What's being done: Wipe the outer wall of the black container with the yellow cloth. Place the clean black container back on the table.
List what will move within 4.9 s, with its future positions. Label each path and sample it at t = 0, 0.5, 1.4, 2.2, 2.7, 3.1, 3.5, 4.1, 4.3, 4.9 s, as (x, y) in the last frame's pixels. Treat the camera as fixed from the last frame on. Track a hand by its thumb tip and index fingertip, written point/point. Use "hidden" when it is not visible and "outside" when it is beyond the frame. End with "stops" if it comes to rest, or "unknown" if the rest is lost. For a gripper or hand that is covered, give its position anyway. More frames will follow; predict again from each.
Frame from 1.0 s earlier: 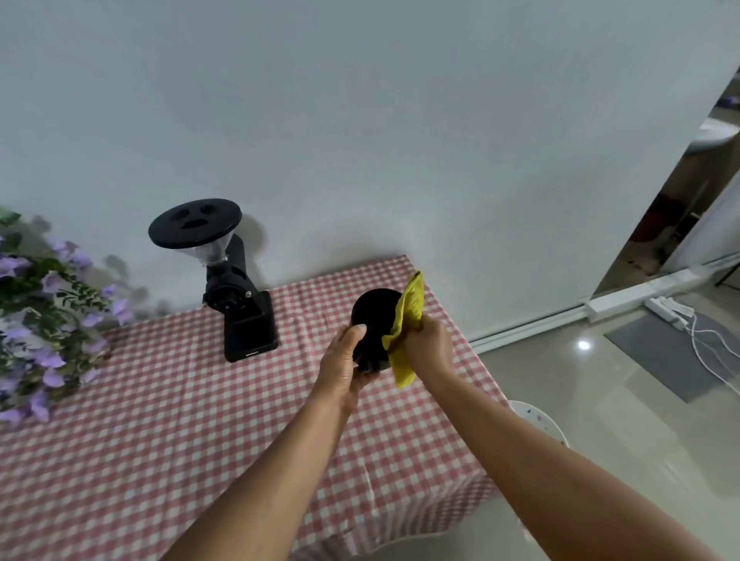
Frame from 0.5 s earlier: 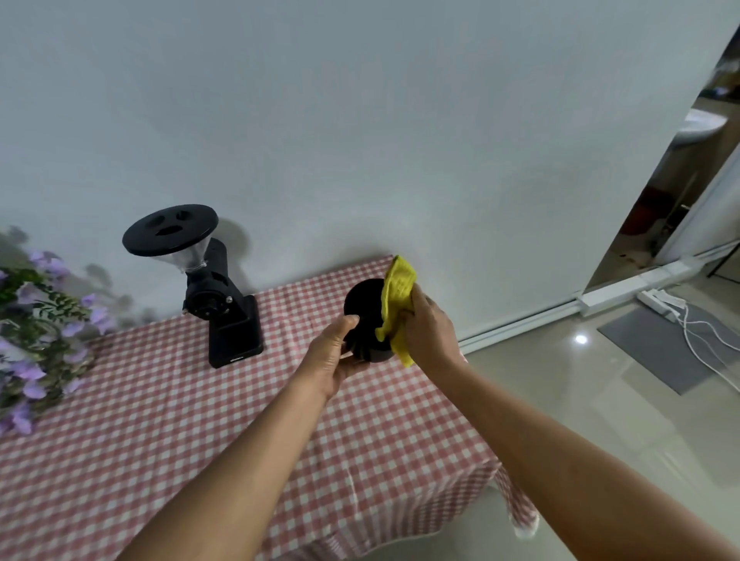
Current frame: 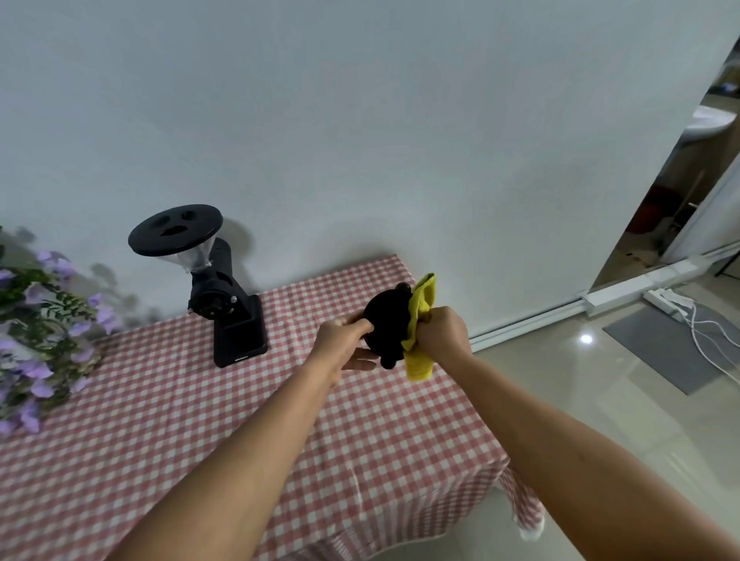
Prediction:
black round container: (390, 325) (375, 327) (381, 331) (406, 365) (396, 360) (382, 363) (390, 375) (383, 385) (383, 388) (381, 393)
yellow cloth: (419, 326) (411, 329) (417, 301) (393, 313) (397, 312) (431, 345) (451, 371) (463, 417) (460, 423) (452, 425)
left hand: (372, 327)/(371, 318) (352, 340)/(352, 318) (357, 327)/(360, 313) (378, 335)/(374, 312) (371, 331)/(379, 346) (352, 348)/(361, 356) (357, 364)/(366, 367) (351, 377)/(360, 382) (351, 379)/(362, 384) (347, 385)/(356, 391)
right hand: (428, 328)/(423, 333) (414, 338)/(402, 334) (423, 319)/(413, 315) (414, 331)/(418, 334) (414, 327)/(412, 325) (440, 341)/(448, 330) (448, 350)/(447, 345) (474, 369)/(452, 389) (443, 390)/(453, 399) (449, 387)/(480, 397)

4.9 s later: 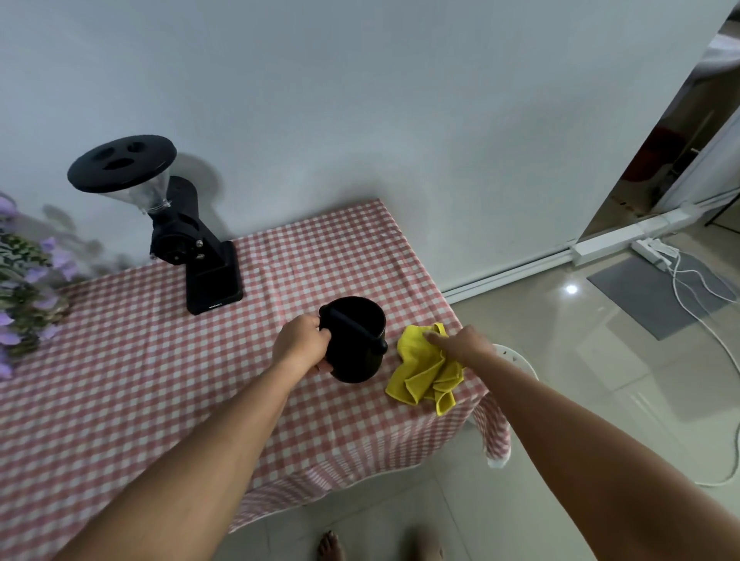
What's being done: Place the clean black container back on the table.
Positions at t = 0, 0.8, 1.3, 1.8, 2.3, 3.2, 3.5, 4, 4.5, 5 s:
black round container: (354, 338) (346, 336) (342, 338) (350, 343) (353, 346) (366, 344) (359, 345) (350, 343) (321, 338) (243, 332)
yellow cloth: (425, 368) (412, 361) (432, 362) (434, 363) (448, 364) (449, 366) (444, 363) (435, 361) (436, 343) (436, 343)
left hand: (320, 330)/(329, 336) (312, 331)/(323, 337) (309, 333)/(318, 333) (317, 337)/(321, 336) (322, 339)/(330, 344) (334, 336)/(341, 337) (326, 338)/(334, 346) (315, 339)/(318, 340) (295, 344)/(295, 337) (211, 328)/(215, 336)
right hand: (424, 332)/(455, 342) (424, 334)/(420, 332) (428, 328)/(449, 317) (451, 349)/(451, 333) (452, 325)/(462, 325) (470, 340)/(479, 340) (456, 333)/(448, 329) (426, 313)/(431, 308) (337, 327)/(344, 341) (258, 314)/(269, 307)

